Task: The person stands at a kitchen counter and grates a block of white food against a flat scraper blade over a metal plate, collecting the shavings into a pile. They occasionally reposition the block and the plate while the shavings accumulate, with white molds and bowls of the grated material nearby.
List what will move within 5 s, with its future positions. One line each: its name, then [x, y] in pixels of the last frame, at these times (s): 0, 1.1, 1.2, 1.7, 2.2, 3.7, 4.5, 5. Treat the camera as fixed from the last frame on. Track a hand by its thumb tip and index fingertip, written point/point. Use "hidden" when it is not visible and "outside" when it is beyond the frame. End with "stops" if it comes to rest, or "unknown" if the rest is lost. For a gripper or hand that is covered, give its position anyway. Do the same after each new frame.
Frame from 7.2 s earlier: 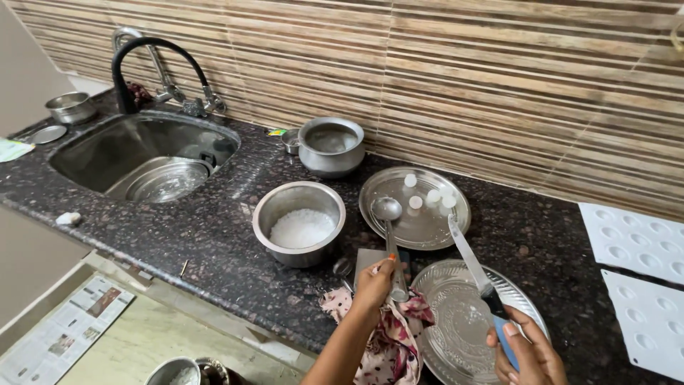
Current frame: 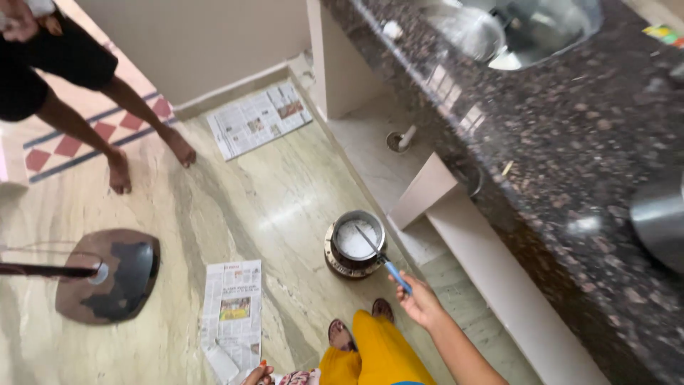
blue-handled knife: [383, 258] outside outside outside outside outside outside outside
pink patterned cloth: [299, 379] outside outside [559, 305] [490, 271] stops
left hand: [266, 359]/[275, 365] outside outside outside outside outside outside outside
right hand: [404, 271]/[397, 271] outside outside outside outside outside outside outside

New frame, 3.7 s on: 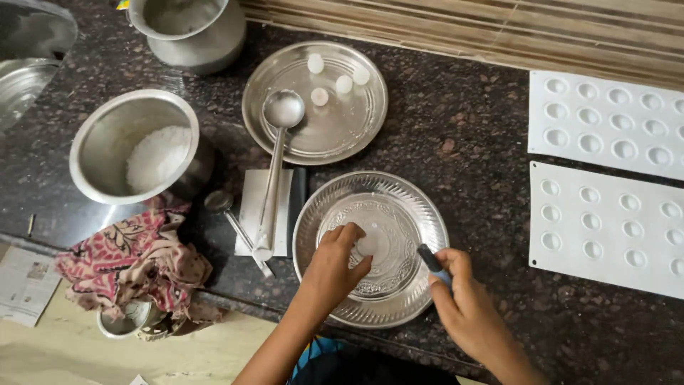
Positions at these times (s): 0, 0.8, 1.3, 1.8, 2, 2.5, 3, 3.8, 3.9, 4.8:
blue-handled knife: [425, 256] [398, 263] [397, 253] [409, 221] [403, 242] [396, 242] [389, 229] [387, 233] [386, 229] [389, 235]
small translucent white block: [367, 244] [374, 236] [370, 223] [371, 215] stops
left hand: [368, 258]/[362, 236] [377, 247]/[373, 227] [373, 232]/[366, 215] [378, 224]/[370, 207] [376, 223]/[371, 206] [372, 223]/[372, 205] [370, 224]/[370, 207] stops
right hand: [434, 276]/[437, 256] [402, 291]/[412, 258] [399, 277]/[413, 259] [410, 243]/[423, 226] [405, 264]/[420, 242] [393, 261]/[405, 242] [389, 254]/[400, 251] [383, 256]/[396, 254] stops

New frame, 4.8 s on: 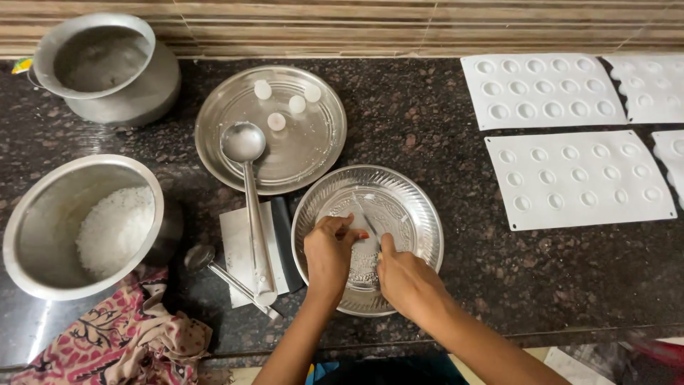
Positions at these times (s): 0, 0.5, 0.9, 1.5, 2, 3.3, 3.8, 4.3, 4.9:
left hand: [357, 232]/[351, 220] [363, 234]/[350, 215] [363, 235]/[350, 222] [366, 236]/[349, 223] [354, 235]/[351, 221] [346, 236]/[348, 226] [345, 235]/[348, 230] stops
right hand: [379, 261]/[388, 252] [383, 261]/[392, 256] [377, 262]/[387, 252] [377, 258]/[379, 241] [378, 250]/[384, 231] [377, 267]/[384, 252] [382, 259]/[380, 242] stops

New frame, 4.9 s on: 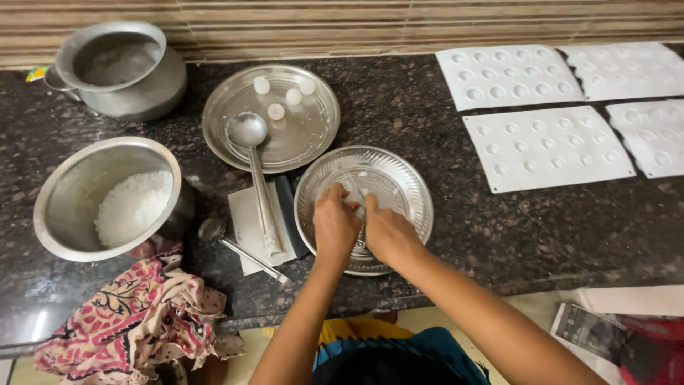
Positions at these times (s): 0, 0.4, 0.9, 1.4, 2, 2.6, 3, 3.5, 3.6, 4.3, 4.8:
blue-handled knife: [364, 198] [360, 196] [373, 211] [366, 206] [378, 198] [364, 201] [363, 199] [357, 193] [360, 195] [370, 211] [364, 204]
right hand: [378, 222]/[374, 201] [379, 215]/[377, 201] [376, 229]/[383, 219] [377, 223]/[379, 213] [376, 214]/[385, 210] [370, 221]/[377, 213] [373, 216]/[374, 204] [376, 212]/[374, 203] [381, 212]/[380, 203] [374, 230]/[381, 223] [381, 224]/[377, 206]

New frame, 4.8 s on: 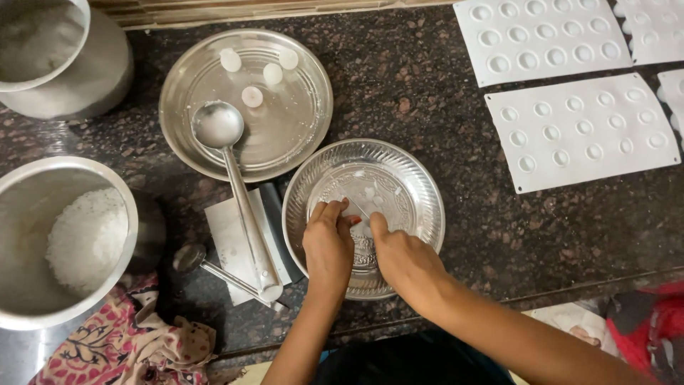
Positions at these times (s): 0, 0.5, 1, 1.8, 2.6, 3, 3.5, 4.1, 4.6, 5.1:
blue-handled knife: [369, 218] [364, 209] [376, 210] [381, 216] [424, 191] [420, 188] [386, 213] [381, 206] [364, 204] [374, 203]
embossed steel plate with fluted rim: [363, 218] [363, 218] [363, 218] [363, 218] [371, 202] [372, 191] stops
small translucent white block: [352, 211] [354, 211] [353, 219] [341, 209] hidden hidden [350, 195] stops
left hand: [342, 217]/[346, 205] [343, 219]/[348, 208] [354, 226]/[347, 217] [347, 219]/[338, 207] [345, 203]/[333, 191] [360, 202]/[348, 193] [354, 201]/[340, 194] [354, 206]/[344, 198] [349, 209]/[343, 198] [358, 207]/[339, 200]
right hand: [389, 244]/[383, 220] [385, 232]/[379, 217] [386, 230]/[390, 214] [386, 228]/[387, 208] [430, 206]/[429, 192] [421, 196]/[421, 188] [389, 222]/[397, 219] [397, 224]/[398, 213] [386, 210]/[381, 201] [386, 225]/[390, 214]

